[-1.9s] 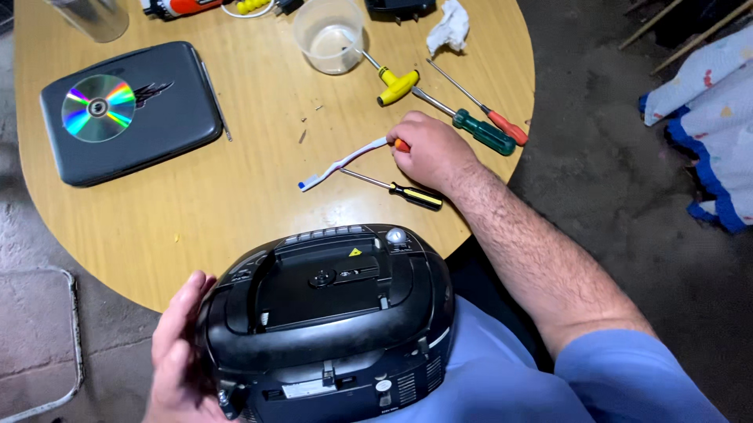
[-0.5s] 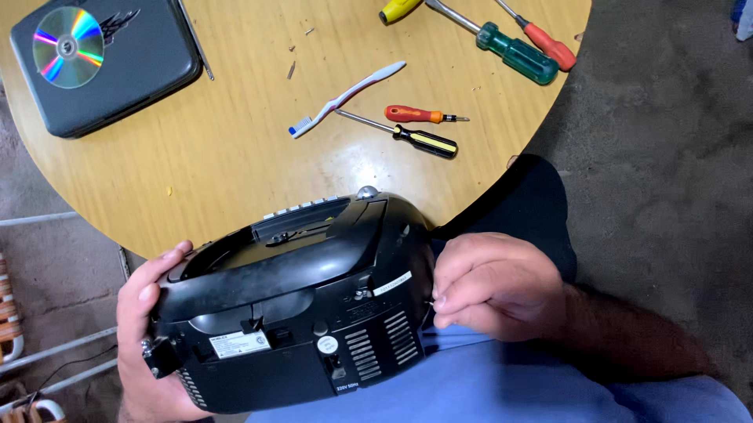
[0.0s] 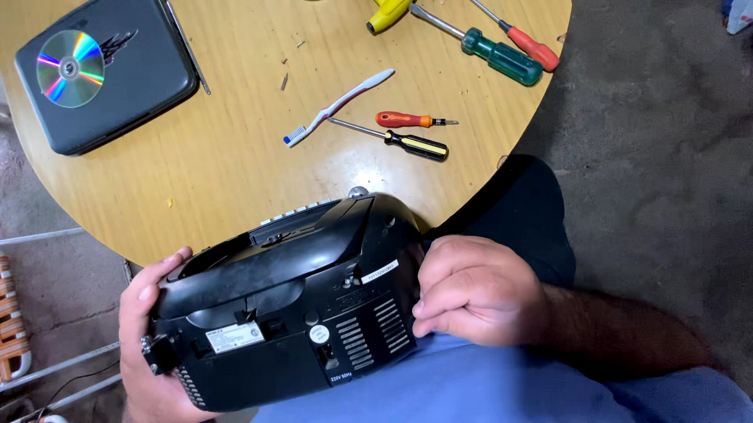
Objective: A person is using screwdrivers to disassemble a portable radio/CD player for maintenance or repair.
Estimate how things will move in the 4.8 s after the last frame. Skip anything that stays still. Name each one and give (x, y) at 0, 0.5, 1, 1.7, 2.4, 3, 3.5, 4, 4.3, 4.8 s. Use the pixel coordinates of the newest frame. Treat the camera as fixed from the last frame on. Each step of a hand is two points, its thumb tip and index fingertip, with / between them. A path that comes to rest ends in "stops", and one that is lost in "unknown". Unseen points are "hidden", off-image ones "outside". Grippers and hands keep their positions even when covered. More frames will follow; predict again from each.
black and yellow screwdriver: (401, 141) (401, 141) (401, 141) (401, 141) (400, 141) (579, 201) (551, 394) (450, 393) (371, 391) (360, 356)
left hand: (237, 374)/(151, 287) (248, 382)/(150, 284) (247, 380)/(150, 285) (173, 322)/(150, 282) (240, 343)/(129, 271) (246, 381)/(144, 306) (248, 379)/(142, 306) (255, 378)/(143, 299) (250, 381)/(148, 293) (249, 367)/(150, 279)
right hand: (410, 332)/(418, 313) (408, 312)/(421, 293) (406, 315)/(420, 300) (419, 304)/(426, 275) (438, 163)/(440, 138) (657, 185)/(642, 181) (644, 365)/(687, 354) unknown

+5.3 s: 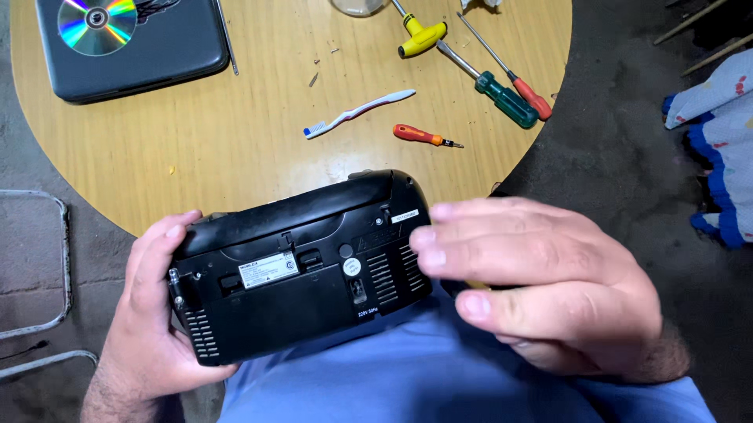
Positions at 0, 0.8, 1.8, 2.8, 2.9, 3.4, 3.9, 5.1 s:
black and yellow screwdriver: (468, 284) (469, 265) (456, 267) (448, 266) (447, 268) (433, 262) stops
right hand: (501, 332)/(467, 310) (462, 312)/(484, 284) (470, 309)/(480, 273) (458, 300)/(486, 282) (463, 308)/(482, 285) (462, 310)/(464, 255) (494, 307)/(487, 265) (469, 292)/(474, 252)

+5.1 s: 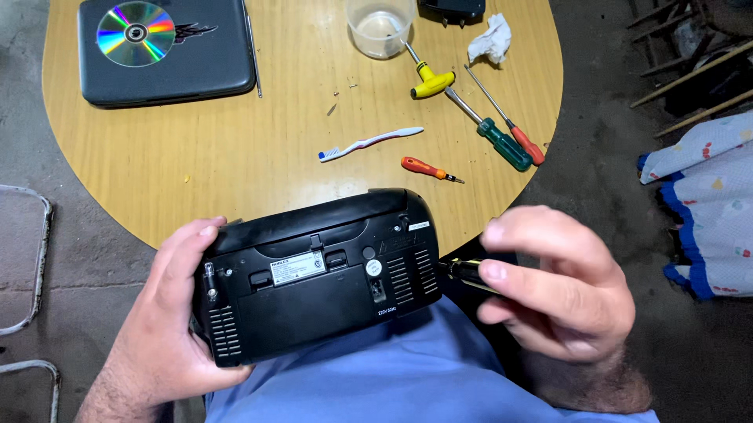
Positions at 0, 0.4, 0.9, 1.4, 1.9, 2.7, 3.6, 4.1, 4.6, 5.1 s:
black and yellow screwdriver: (466, 273) (468, 275) (465, 283) (469, 280) (475, 280) (470, 273) (468, 269) (475, 281) (471, 288) (481, 281)
right hand: (481, 307)/(489, 271) (503, 316)/(507, 287) (490, 305)/(504, 291) (482, 306)/(499, 289) (476, 320)/(507, 287) (471, 307)/(507, 284) (494, 304)/(494, 287) (492, 303)/(502, 287) (495, 312)/(511, 288) (484, 307)/(520, 285)

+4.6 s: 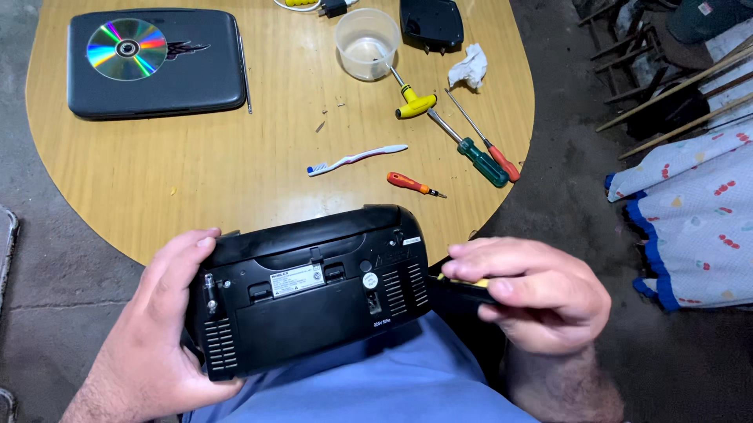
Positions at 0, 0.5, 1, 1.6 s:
black portable radio/CD player: (311, 291) (311, 284) (314, 276) (303, 272)
black and yellow screwdriver: (456, 288) (465, 281) (463, 268) hidden
left hand: (252, 366)/(211, 239) (241, 354)/(215, 227) (251, 347)/(216, 219) (247, 347)/(206, 217)
right hand: (479, 311)/(493, 285) (468, 306)/(501, 282) (461, 292)/(494, 267) (476, 274)/(488, 260)

